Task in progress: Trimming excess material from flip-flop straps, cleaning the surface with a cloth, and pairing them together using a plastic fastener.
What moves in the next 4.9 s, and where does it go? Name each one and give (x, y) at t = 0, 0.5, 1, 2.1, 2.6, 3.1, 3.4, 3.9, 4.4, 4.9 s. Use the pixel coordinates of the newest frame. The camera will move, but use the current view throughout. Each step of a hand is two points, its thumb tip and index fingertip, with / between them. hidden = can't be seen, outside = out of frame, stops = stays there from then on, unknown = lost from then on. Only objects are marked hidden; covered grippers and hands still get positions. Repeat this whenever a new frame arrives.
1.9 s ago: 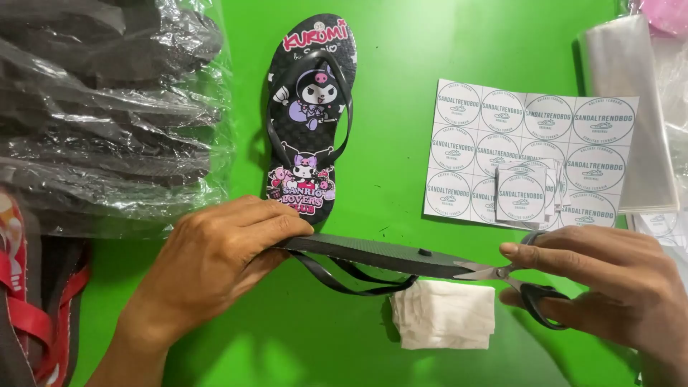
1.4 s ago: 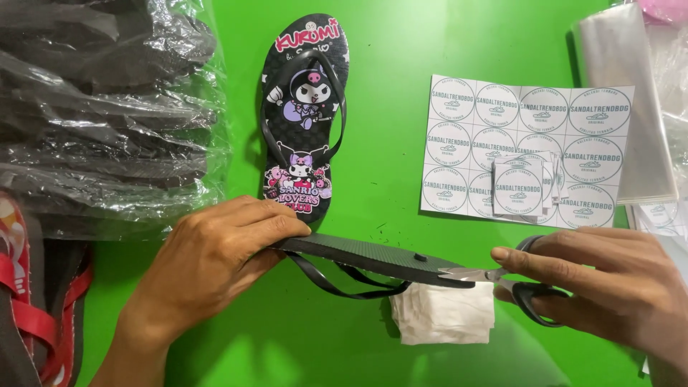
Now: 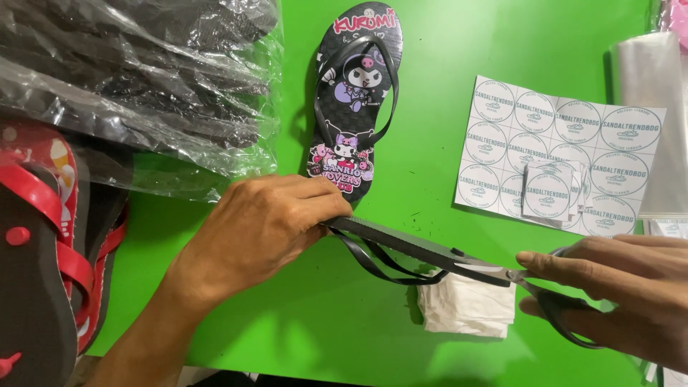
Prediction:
black-handled scissors: (525, 279) (527, 278) (518, 276) (511, 271) (510, 270) (503, 269) (503, 268) (498, 267) (494, 266) (490, 263)
right hand: (534, 319)/(518, 261) (541, 318)/(517, 259) (539, 316)/(512, 253) (531, 309)/(508, 252) (539, 308)/(506, 251) (519, 306)/(501, 258) (523, 305)/(501, 256) (510, 304)/(495, 260) (504, 304)/(488, 258) (514, 301)/(490, 256)

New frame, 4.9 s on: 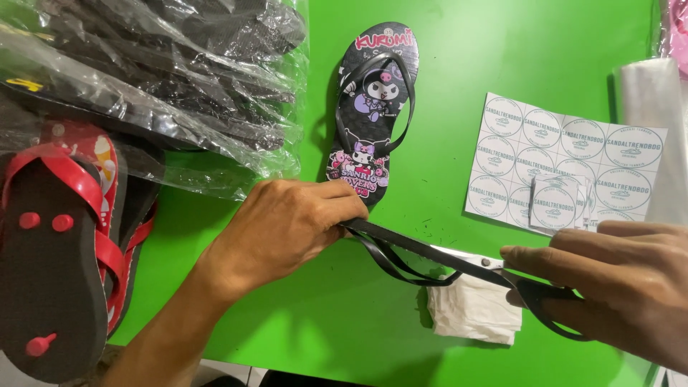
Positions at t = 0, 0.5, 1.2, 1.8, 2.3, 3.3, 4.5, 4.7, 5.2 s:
black Kuromi flip-flop: (405, 247) (404, 247) (404, 247) (404, 247) (404, 247) (393, 240) stops
black-handled scissors: (500, 268) (494, 266) (485, 265) (483, 264) (477, 261) (482, 250) stops
left hand: (350, 226)/(358, 217) (347, 227)/(357, 218) (350, 228)/(357, 217) (351, 230)/(358, 219) (350, 232)/(358, 219) (353, 247)/(356, 226) stops
right hand: (524, 305)/(500, 261) (508, 308)/(490, 261) (493, 308)/(479, 258) (494, 306)/(478, 258) (496, 304)/(479, 259) (544, 275)/(493, 231) (541, 266)/(501, 223) (562, 245)/(500, 223) (525, 272)/(501, 228)

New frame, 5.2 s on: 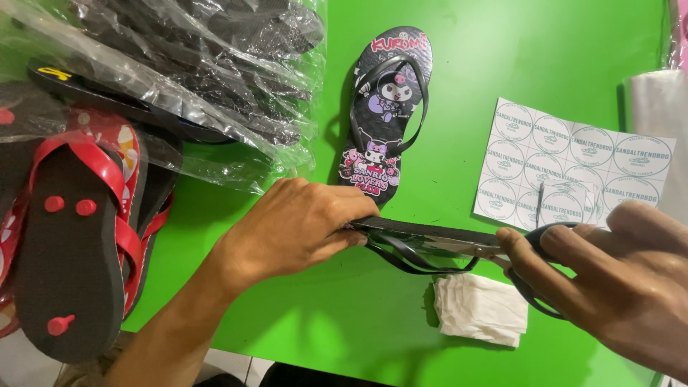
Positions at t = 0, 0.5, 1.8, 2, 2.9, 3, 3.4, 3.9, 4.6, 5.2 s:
black Kuromi flip-flop: (405, 238) (405, 238) (411, 239) (412, 241) (426, 235) (436, 225) (452, 184) (465, 161) (457, 141) (449, 142)
black-handled scissors: (490, 252) (491, 251) (537, 259) (549, 257) (576, 227) (592, 228) (557, 270) stops
left hand: (363, 241)/(361, 222) (363, 239)/(361, 222) (366, 235)/(367, 221) (366, 238)/(368, 222) (370, 237)/(369, 223) (385, 238)/(374, 223) (415, 213)/(384, 223) (442, 204)/(445, 200) (448, 203)/(444, 182) (442, 233)/(396, 169)
right hand: (534, 274)/(511, 230) (556, 251)/(509, 227) (577, 279)/(541, 236) (566, 301)/(557, 243) (570, 272)/(576, 215) (581, 276)/(593, 221) (561, 301)/(550, 244) (558, 300)/(558, 260) (490, 264)/(503, 258) (491, 199)/(474, 220)

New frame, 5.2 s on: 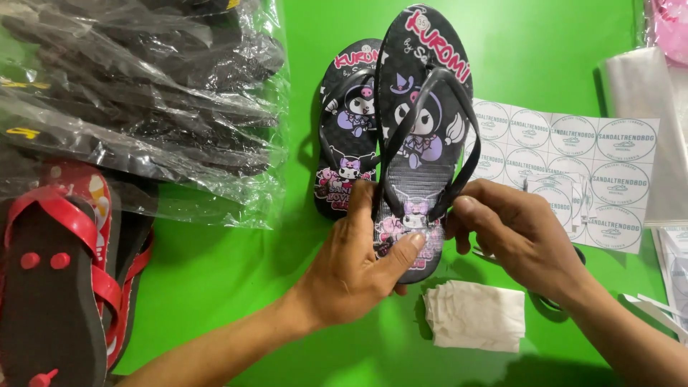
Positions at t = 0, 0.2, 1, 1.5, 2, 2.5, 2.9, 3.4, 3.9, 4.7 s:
black Kuromi flip-flop: (419, 147) (422, 132) (434, 113) (434, 113) (434, 113) (434, 113) (434, 113) (437, 110) (434, 107) (441, 108)
white cloth: (475, 316) (475, 316) (475, 316) (447, 224) (362, 278) (419, 318) (416, 306) (447, 129) (461, 147) (418, 185)
left hand: (414, 243)/(366, 180) (429, 223)/(414, 187) (400, 219)/(404, 178) (357, 188)/(359, 180) (349, 196)/(354, 193) (336, 209)/(371, 165) (374, 204)/(387, 155) (395, 192)/(415, 174) (394, 189)/(413, 169) (411, 195)/(413, 195)
right hand: (460, 203)/(448, 225) (457, 165)/(458, 203) (465, 340)/(449, 269) (451, 234)/(437, 211) (376, 275)/(352, 258) (435, 308)/(407, 308) (436, 303)/(414, 297) (465, 137)/(463, 123) (468, 159)/(465, 143) (434, 202)/(421, 182)

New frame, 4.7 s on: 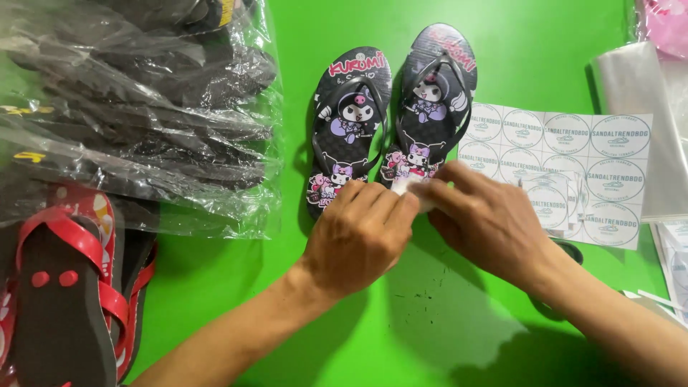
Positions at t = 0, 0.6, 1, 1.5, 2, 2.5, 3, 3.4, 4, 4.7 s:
black Kuromi flip-flop: (431, 114) (427, 123) (415, 130) (414, 133) (412, 132) (444, 131) (453, 150) (438, 161) (398, 175) (362, 224)
white cloth: (413, 189) (516, 85) (452, 91) (482, 74) (475, 117) (505, 165) (518, 194) (517, 199) (516, 159) (432, 174)
left hand: (404, 201)/(406, 201) (442, 209)/(435, 151) (434, 218)/(424, 164) (434, 220)/(426, 164) (435, 219)/(425, 160) (434, 192)/(428, 161) (428, 191)/(424, 160) (415, 185)/(412, 173) (376, 189)/(372, 184) (336, 236)/(320, 230)
right hand: (429, 206)/(415, 187) (517, 88)/(516, 72) (458, 102)/(446, 92) (481, 84)/(481, 70) (452, 106)/(464, 127) (475, 187)/(468, 162) (471, 214)/(473, 179) (474, 206)/(492, 164) (496, 158)/(495, 135) (510, 229)/(511, 219)

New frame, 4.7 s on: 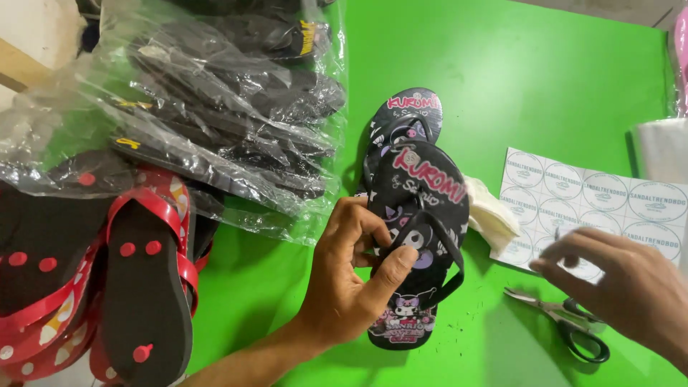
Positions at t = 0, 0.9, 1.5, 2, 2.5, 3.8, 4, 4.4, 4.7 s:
black Kuromi flip-flop: (416, 247) (403, 280) (422, 283) (421, 287) (418, 299) (425, 285) (430, 288) stops
black-handled scissors: (561, 316) (578, 329) (507, 299) (506, 300) (503, 298) (486, 312) (484, 313) (484, 317) (487, 318)
left hand: (407, 254)/(387, 247) (417, 273)/(423, 249) (429, 287)/(441, 271) (430, 288)/(442, 272) (433, 282)/(440, 269) (427, 270)/(426, 259) (430, 275)/(428, 265) (432, 277)/(425, 270) (442, 296)/(416, 284)
right hand: (543, 275)/(544, 265) (599, 358)/(583, 300) (513, 338)/(513, 282) (509, 338)/(507, 285) (512, 334)/(501, 286) (472, 354)/(475, 300) (468, 355)/(477, 300) (467, 354)/(479, 303) (469, 355)/(481, 304)

